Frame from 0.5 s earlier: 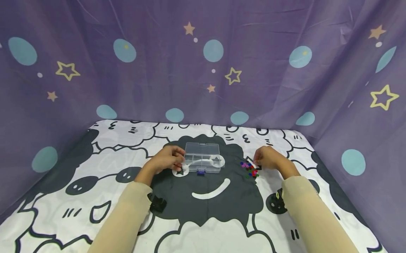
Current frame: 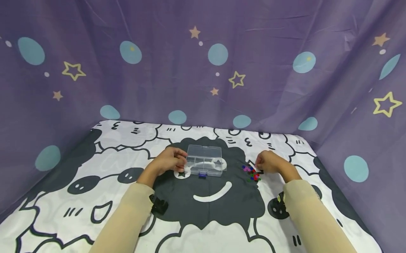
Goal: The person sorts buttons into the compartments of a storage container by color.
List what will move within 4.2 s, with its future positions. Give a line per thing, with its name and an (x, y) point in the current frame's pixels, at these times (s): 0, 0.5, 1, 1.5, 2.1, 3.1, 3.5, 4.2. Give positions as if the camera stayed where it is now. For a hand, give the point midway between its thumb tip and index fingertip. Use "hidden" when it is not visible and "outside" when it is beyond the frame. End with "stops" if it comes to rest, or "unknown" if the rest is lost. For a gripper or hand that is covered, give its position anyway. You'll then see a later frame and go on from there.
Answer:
purple button: hidden (250, 162) (240, 160) (232, 158) (221, 159) (219, 164) stops
right hand: (252, 167) (249, 163) (238, 160) (228, 158) (217, 158) (220, 157) (230, 158) (243, 164)

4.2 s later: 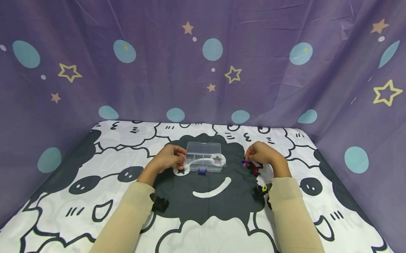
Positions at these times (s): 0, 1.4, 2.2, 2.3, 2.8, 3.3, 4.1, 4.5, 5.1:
purple button: (245, 164) (244, 163) (242, 158) (240, 157) (234, 156) (228, 156) (221, 157) stops
right hand: (242, 159) (243, 164) (239, 159) (238, 158) (231, 156) (224, 157) (218, 159) stops

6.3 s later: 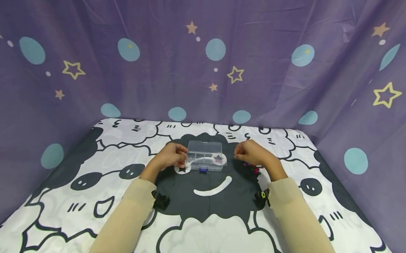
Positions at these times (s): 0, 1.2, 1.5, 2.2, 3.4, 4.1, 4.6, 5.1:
purple button: hidden hidden hidden hidden (248, 160) (243, 157) (237, 155) (230, 154)
right hand: (231, 157) (246, 164) (246, 164) (246, 165) (247, 161) (240, 157) (233, 155) (227, 155)

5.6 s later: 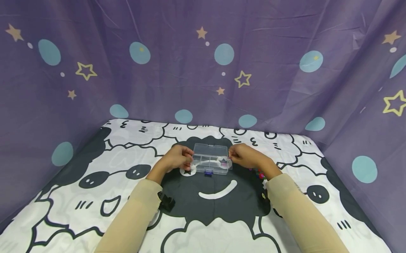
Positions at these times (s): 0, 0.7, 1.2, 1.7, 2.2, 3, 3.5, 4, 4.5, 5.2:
purple button: (250, 169) (250, 169) (250, 169) (250, 169) (250, 169) (251, 168) (249, 167) (246, 164) (240, 161) (230, 160)
right hand: (226, 158) (224, 158) (234, 160) (247, 165) (246, 170) (248, 170) (246, 167) (243, 165) (238, 162) (228, 161)

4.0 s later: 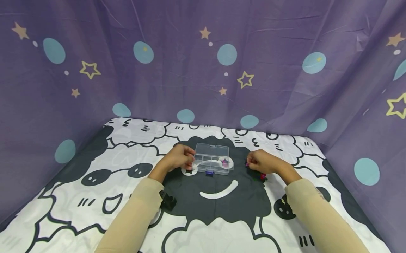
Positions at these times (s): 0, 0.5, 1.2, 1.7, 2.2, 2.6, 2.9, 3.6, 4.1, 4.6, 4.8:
purple button: (247, 164) (241, 162) (232, 160) (226, 161) (226, 163) (226, 163) hidden hidden hidden hidden hidden
right hand: (245, 166) (239, 162) (230, 161) (224, 159) (235, 162) (249, 165) (256, 170) (260, 177) stops

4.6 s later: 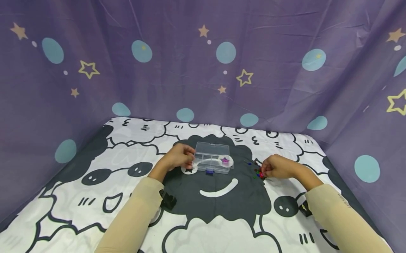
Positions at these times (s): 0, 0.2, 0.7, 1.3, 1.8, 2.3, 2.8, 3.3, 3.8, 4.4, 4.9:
purple button: (262, 175) (261, 175) (262, 174) (259, 173) (253, 168) (245, 164) (238, 159) (229, 156) (225, 159) stops
right hand: (260, 175) (260, 176) (259, 175) (258, 174) (251, 170) (242, 164) (234, 159) (226, 157) (222, 158) (233, 157) (243, 158)

